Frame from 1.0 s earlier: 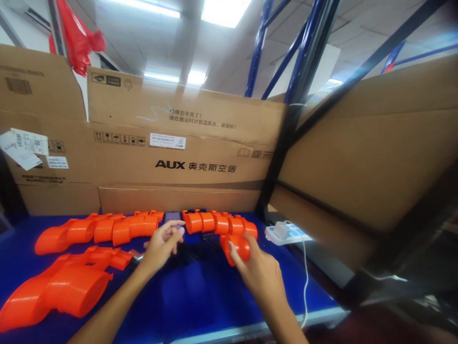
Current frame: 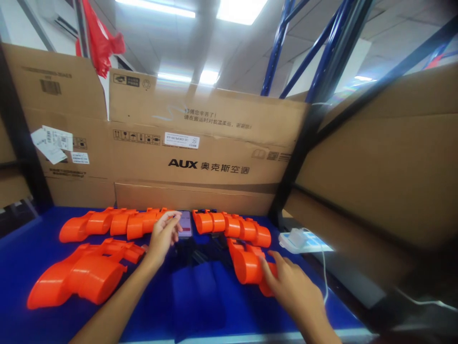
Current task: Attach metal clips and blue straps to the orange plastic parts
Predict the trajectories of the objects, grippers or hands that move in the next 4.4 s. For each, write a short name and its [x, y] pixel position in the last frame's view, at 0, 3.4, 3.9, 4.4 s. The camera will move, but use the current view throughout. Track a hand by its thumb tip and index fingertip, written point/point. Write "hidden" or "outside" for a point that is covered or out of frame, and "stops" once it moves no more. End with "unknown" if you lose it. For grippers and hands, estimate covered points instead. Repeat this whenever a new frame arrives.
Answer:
orange plastic tape dispenser body: [268, 278] hidden [179, 245] [179, 248]
small metal clip: hidden [189, 218] [206, 215] [205, 212]
right hand: [264, 257]/[269, 254] [194, 219]/[192, 217] [210, 214]/[210, 213] [208, 214]/[208, 214]

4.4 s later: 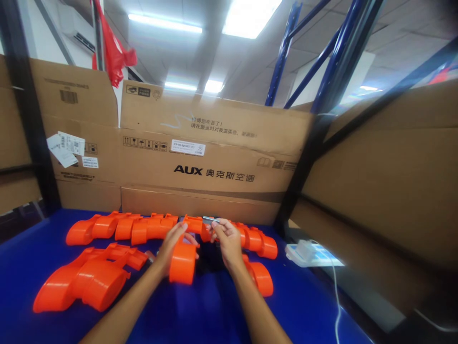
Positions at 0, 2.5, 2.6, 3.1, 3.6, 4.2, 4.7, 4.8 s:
orange plastic tape dispenser body: [184, 256] [176, 244] [180, 248] [192, 257] [192, 263] stops
small metal clip: [210, 220] [181, 209] [184, 210] [192, 216] [197, 218] stops
black plastic piece: hidden hidden hidden [208, 221] [198, 223] [197, 226] stops
left hand: [188, 224]/[191, 232] [174, 216]/[178, 227] [178, 218]/[182, 225] [190, 226]/[191, 225] [194, 230]/[196, 227] [196, 233]/[196, 229] stops
right hand: [213, 222]/[213, 222] [195, 245]/[197, 247] [201, 233]/[202, 231] [215, 223]/[217, 216] [206, 227]/[206, 219] [205, 225]/[206, 224] [205, 225]/[206, 229] [203, 228]/[203, 227]

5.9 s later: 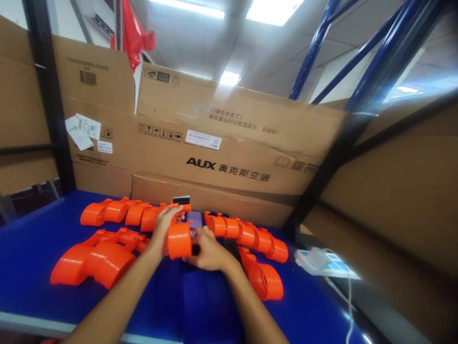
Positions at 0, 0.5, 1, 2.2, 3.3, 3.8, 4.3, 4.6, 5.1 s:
orange plastic tape dispenser body: [180, 236] [187, 242] [195, 257] [197, 259] [200, 272] [194, 268] [181, 246] [181, 249] [197, 265]
small metal clip: [181, 197] [189, 201] [201, 213] [199, 212] hidden hidden hidden hidden hidden
black plastic piece: [182, 202] [189, 206] [201, 218] [199, 218] [205, 225] hidden hidden hidden hidden
blue strap: hidden [204, 226] [217, 220] [208, 229] [214, 227] [210, 226] [180, 206] [182, 207] [198, 220]
blue strap: hidden hidden hidden hidden hidden hidden hidden [208, 285] [218, 240]
left hand: [183, 206]/[179, 210] [191, 211]/[189, 212] [203, 223]/[202, 220] [205, 225]/[202, 220] [211, 231]/[209, 215] [210, 228]/[212, 222] [180, 202]/[189, 211] [182, 204]/[191, 214] [199, 215]/[205, 224]
right hand: [185, 259]/[185, 250] [206, 227]/[204, 229] [218, 221]/[219, 222] [212, 230]/[209, 226] [221, 224]/[213, 213] [213, 226]/[209, 219] [198, 271]/[213, 268] [208, 258]/[215, 262] [227, 224]/[231, 234]

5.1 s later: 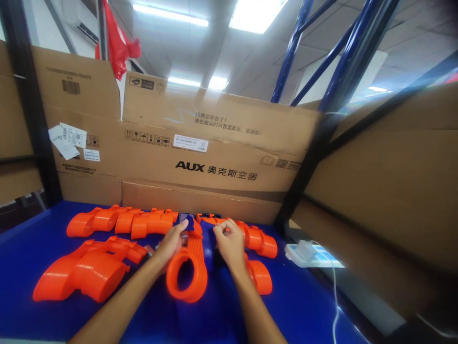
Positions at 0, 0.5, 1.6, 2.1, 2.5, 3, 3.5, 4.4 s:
orange plastic tape dispenser body: [188, 267] [187, 256] [202, 238] [186, 224] [183, 225] [202, 247] [192, 230] [311, 303]
black plastic piece: hidden hidden hidden hidden hidden [189, 217] [170, 211] hidden
blue strap: [188, 223] hidden [187, 220] hidden hidden hidden [175, 206] hidden
blue strap: [208, 241] [199, 226] [204, 222] [201, 234] [200, 234] [202, 222] [183, 220] hidden
right hand: [216, 224]/[221, 234] [204, 223]/[202, 222] [206, 229]/[207, 211] [197, 242]/[199, 217] [196, 243]/[198, 217] [209, 228]/[201, 224] [196, 247]/[199, 224] [307, 285]/[315, 306]

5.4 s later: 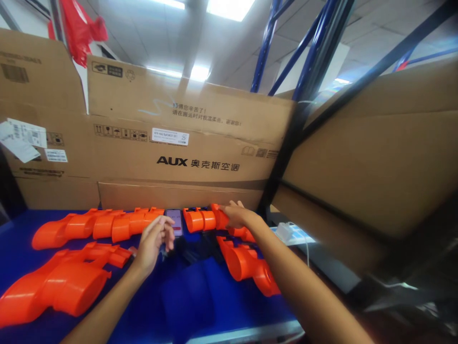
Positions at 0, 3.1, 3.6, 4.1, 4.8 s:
orange plastic tape dispenser body: hidden [158, 238] [165, 240] [168, 244] [169, 245]
left hand: [164, 219]/[173, 222] [158, 213]/[164, 222] [165, 214]/[168, 220] [169, 218]/[171, 218] [169, 218]/[171, 216]

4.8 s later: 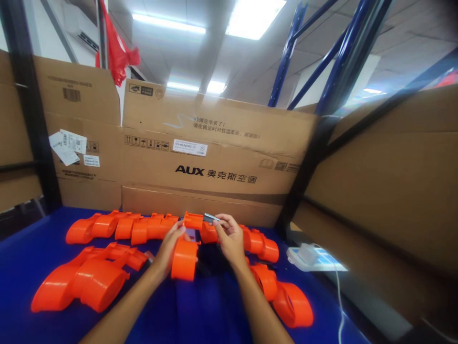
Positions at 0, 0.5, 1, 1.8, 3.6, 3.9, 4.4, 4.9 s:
orange plastic tape dispenser body: [185, 254] [184, 256] [184, 258] [185, 260] [177, 250] [190, 263] [192, 267] [178, 258]
small metal clip: [211, 218] [212, 220] [210, 222] [204, 222] [186, 211] [194, 220] [198, 222] [180, 215]
black plastic piece: hidden hidden hidden hidden [210, 243] [206, 223] [201, 228] [180, 220]
right hand: [215, 221]/[216, 217] [215, 223]/[216, 219] [213, 226]/[213, 222] [210, 227]/[206, 220] [202, 242]/[203, 243] [208, 228]/[206, 219] [205, 232]/[200, 224] [201, 237]/[200, 237]

